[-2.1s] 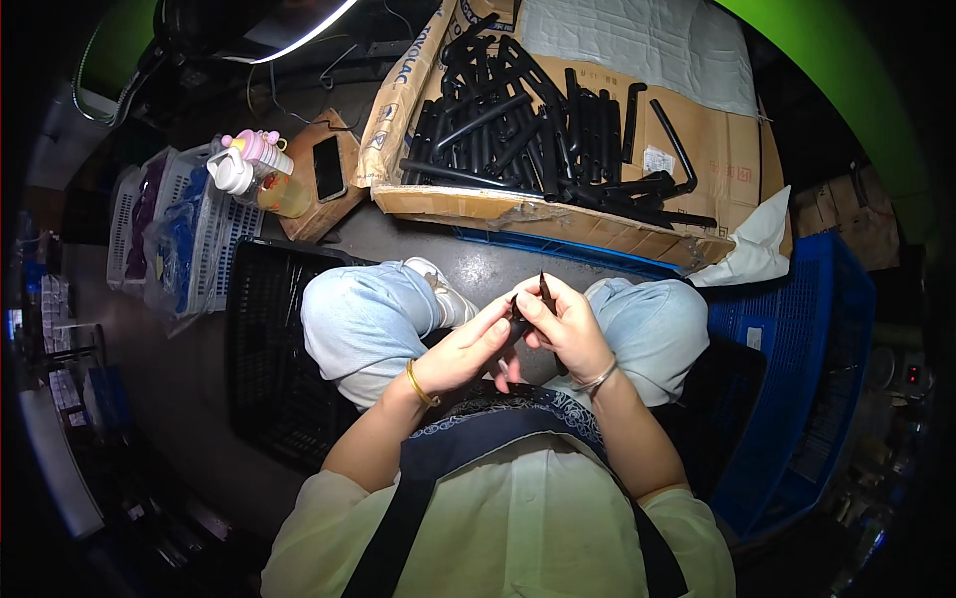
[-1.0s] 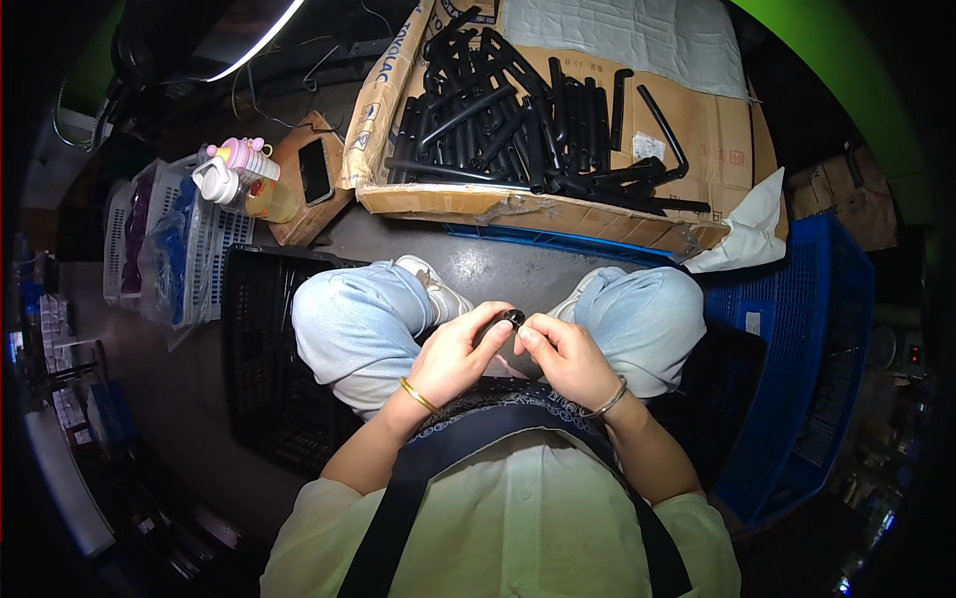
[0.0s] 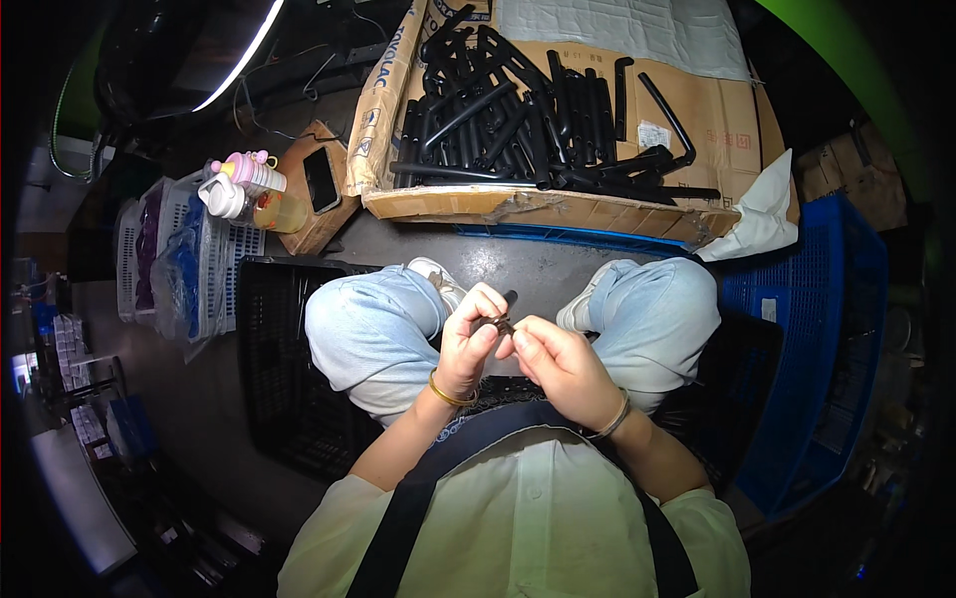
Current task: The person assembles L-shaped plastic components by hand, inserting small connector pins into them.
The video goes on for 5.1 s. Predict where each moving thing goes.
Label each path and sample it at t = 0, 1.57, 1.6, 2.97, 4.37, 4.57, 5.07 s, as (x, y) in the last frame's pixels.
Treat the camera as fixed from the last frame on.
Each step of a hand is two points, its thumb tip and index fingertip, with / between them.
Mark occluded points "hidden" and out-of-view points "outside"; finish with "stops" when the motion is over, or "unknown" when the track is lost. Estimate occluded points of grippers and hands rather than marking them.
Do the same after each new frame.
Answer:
black L-shaped plastic tube: (497, 318) (467, 314) (466, 314) hidden hidden hidden hidden
left hand: (490, 331)/(495, 326) (386, 254)/(437, 256) (382, 254)/(434, 254) (514, 169)/(502, 154) (485, 293)/(511, 266) (487, 292)/(512, 268) (501, 303)/(511, 271)
right hand: (519, 335)/(509, 350) (497, 385)/(516, 369) (497, 383)/(518, 366) (691, 359)/(691, 358) (521, 314)/(515, 331) (520, 316)/(515, 333) (528, 319)/(521, 343)

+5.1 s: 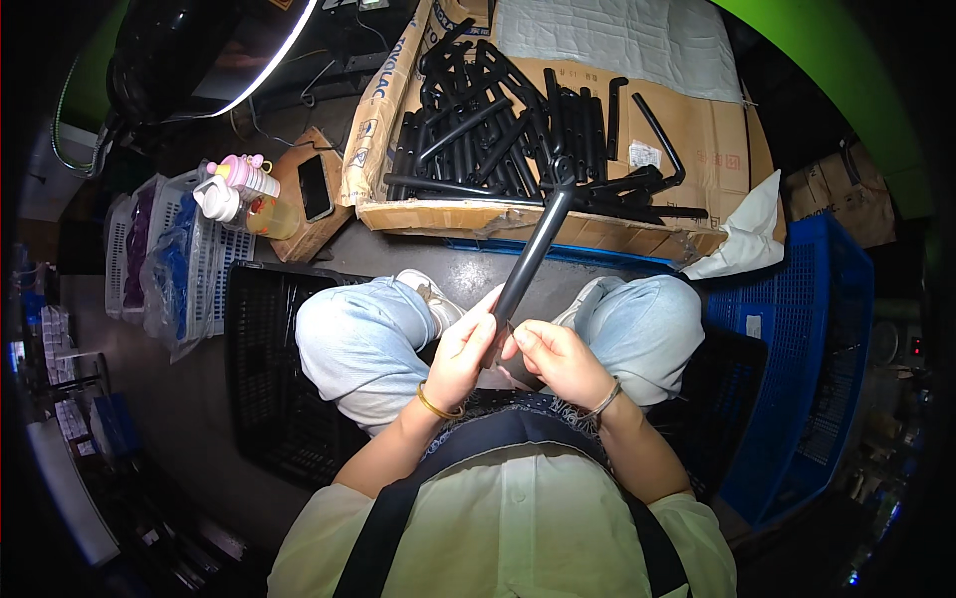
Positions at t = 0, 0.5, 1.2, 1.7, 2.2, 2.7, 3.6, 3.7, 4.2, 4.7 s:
black L-shaped plastic tube: (530, 260) (521, 271) (505, 278) (504, 272) (498, 269) (514, 324) (501, 329) (501, 330) (497, 354) (476, 315)
small black pointed trimming knife: (511, 330) (556, 316) (508, 361) (494, 369) (490, 367) (608, 275) hidden hidden hidden hidden
left hand: (492, 318)/(502, 287) (506, 321)/(514, 293) (489, 299)/(513, 295) (487, 303)/(509, 293) (481, 305)/(502, 292) (485, 345)/(512, 338) (498, 335)/(509, 333) (500, 336)/(510, 333) (494, 353)/(502, 352) (479, 319)/(486, 312)
right hand: (518, 334)/(511, 357) (525, 313)/(530, 313) (521, 364)/(518, 376) (500, 376)/(503, 387) (498, 373)/(501, 387) (585, 279)/(584, 264) (516, 342)/(511, 349) (516, 344)/(513, 353) (586, 287)/(581, 304) (504, 330)/(491, 350)

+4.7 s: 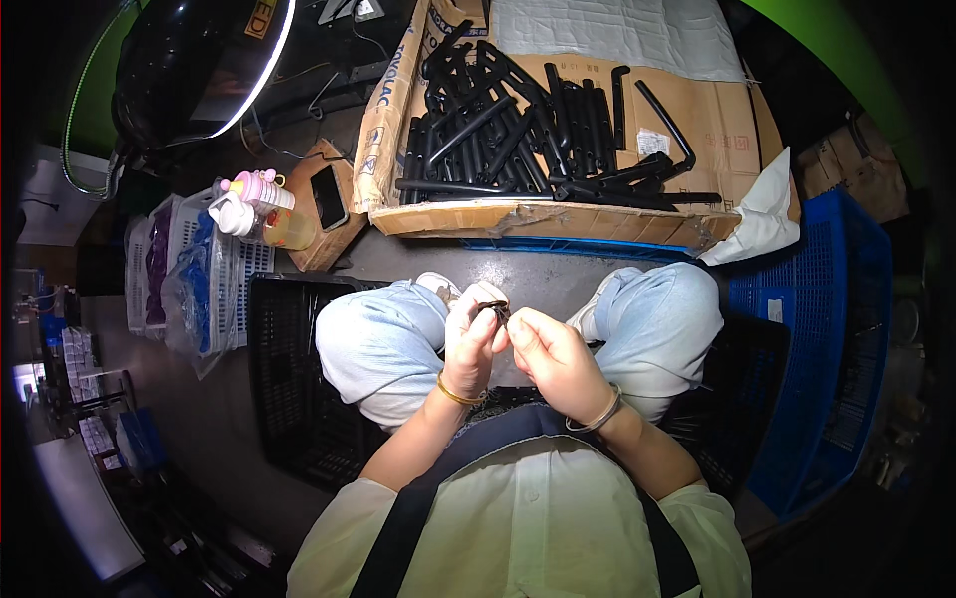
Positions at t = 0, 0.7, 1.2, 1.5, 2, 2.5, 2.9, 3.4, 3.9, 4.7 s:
black L-shaped plastic tube: (487, 311) (479, 319) (475, 312) (471, 312) (463, 306) (453, 312) (480, 327) (478, 331) (735, 390) hidden
small black pointed trimming knife: hidden hidden hidden hidden (531, 312) (498, 294) (540, 335) hidden hidden (704, 402)
left hand: (490, 314)/(498, 308) (491, 331)/(483, 319) (472, 331)/(477, 313) (480, 334)/(476, 313) (462, 350)/(467, 324) (441, 325)/(467, 307) (397, 289)/(444, 295) (394, 256)/(436, 270) (530, 278)/(551, 272) (512, 173)/(508, 164)
right hand: (514, 324)/(504, 345) (514, 325)/(508, 354) (499, 329)/(492, 356) (495, 331)/(490, 358) (532, 313)/(525, 337) (474, 303)/(481, 307) (511, 338)/(521, 319) (501, 380)/(524, 366) (732, 372)/(720, 375) (729, 364)/(725, 365)

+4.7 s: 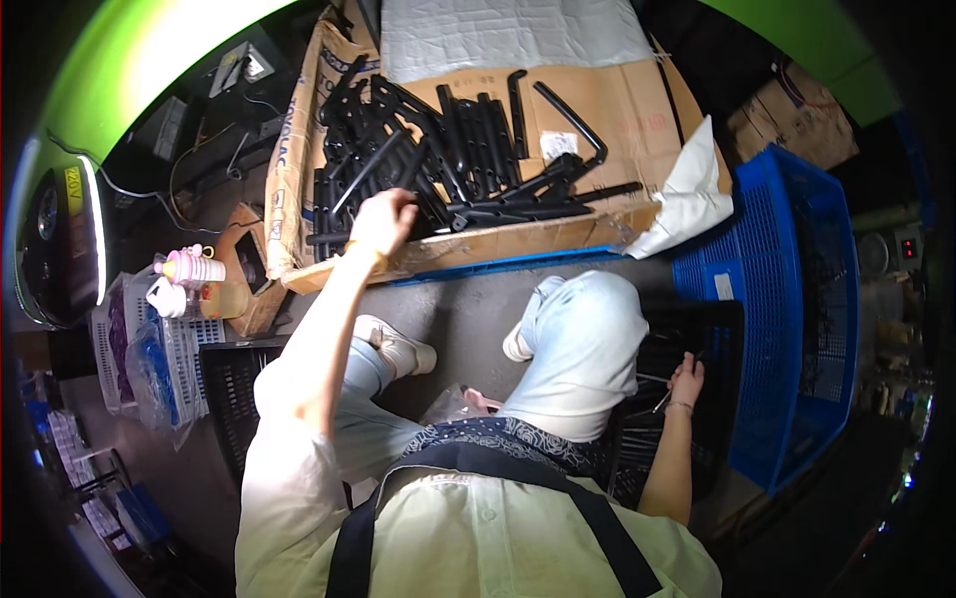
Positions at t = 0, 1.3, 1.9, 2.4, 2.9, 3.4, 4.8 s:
black L-shaped plastic tube: hidden (405, 263) (405, 268) (400, 272) (399, 272) (420, 309) (430, 306)
small black pointed trimming knife: (666, 396) hidden hidden hidden hidden (446, 322) hidden
left hand: (415, 208)/(412, 199) (374, 326)/(406, 303) (377, 333)/(407, 310) (379, 331)/(406, 312) (374, 329)/(405, 307) (392, 341)/(428, 329) (410, 356)/(419, 325)
right hand: (686, 353)/(684, 354) (408, 368)/(417, 383) (410, 375)/(418, 386) (412, 370)/(421, 385) (414, 366)/(418, 382) (421, 335)/(422, 327) (437, 366)/(444, 383)

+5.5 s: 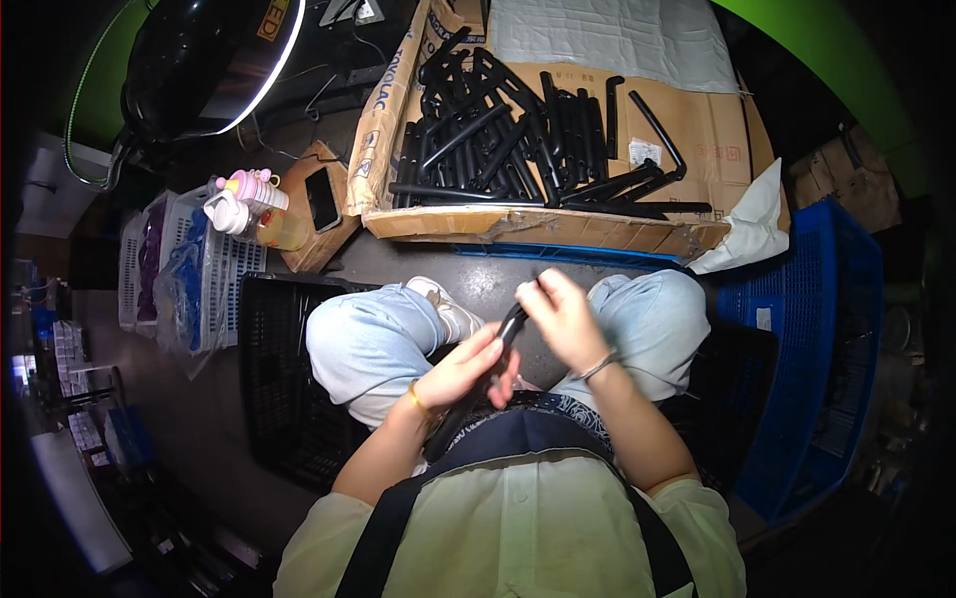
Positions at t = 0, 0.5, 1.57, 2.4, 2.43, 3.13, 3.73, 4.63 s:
black L-shaped plastic tube: (490, 362) (504, 321) (509, 335) (483, 325) (483, 324) (482, 330) (462, 324) (478, 338)
left hand: (498, 344)/(519, 335) (498, 324)/(511, 322) (509, 339)/(516, 335) (483, 338)/(488, 341) (484, 338)/(487, 340) (492, 342)/(489, 340) (453, 332)/(471, 315) (410, 263)/(462, 259)
right hand: (526, 285)/(531, 298) (522, 328)/(520, 334) (543, 313)/(542, 330) (508, 335)/(500, 353) (506, 337)/(497, 354) (504, 344)/(499, 369) (479, 311)/(479, 317) (491, 394)/(515, 378)

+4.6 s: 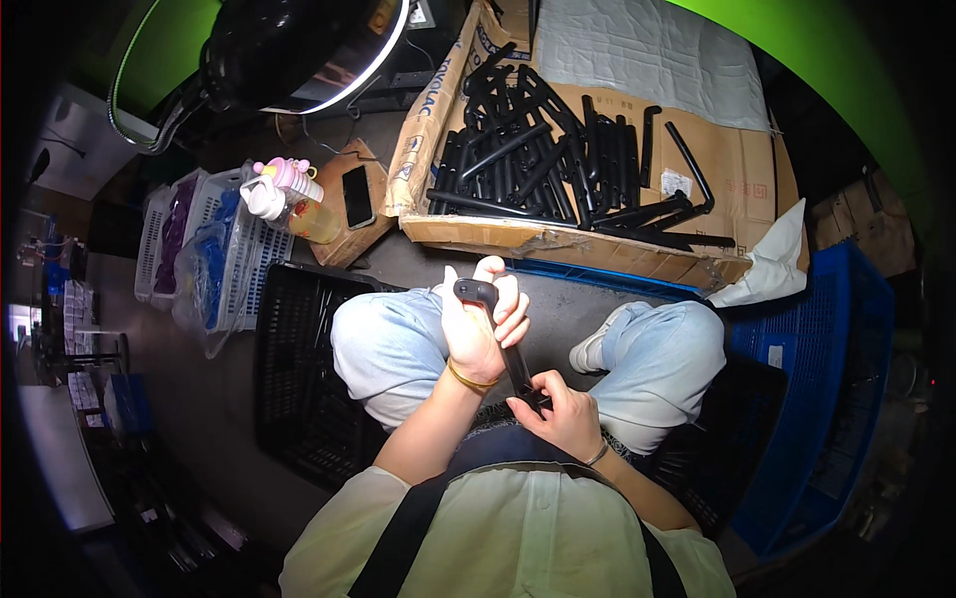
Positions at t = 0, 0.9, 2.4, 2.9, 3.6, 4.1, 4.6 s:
black L-shaped plastic tube: (506, 344) (303, 321) hidden hidden hidden hidden hidden
black L-shaped plastic tube: (502, 151) (502, 151) (508, 148) (572, 239) (502, 264) (524, 272) (544, 287)
small black pointed trimming knife: hidden hidden (602, 282) (657, 263) (580, 322) (640, 351) (547, 346)
left hand: (449, 264)/(501, 265) (300, 309)/(304, 296) (483, 180)/(471, 161) (515, 235)/(522, 214) (492, 254)/(504, 242) (510, 253)/(536, 244) (522, 280)/(554, 269)
right hand: (512, 401)/(537, 387) (584, 354)/(579, 339) (598, 286)/(596, 279) (629, 258)/(628, 241) (565, 313)/(556, 315) (613, 335)/(603, 351) (555, 351)/(554, 360)

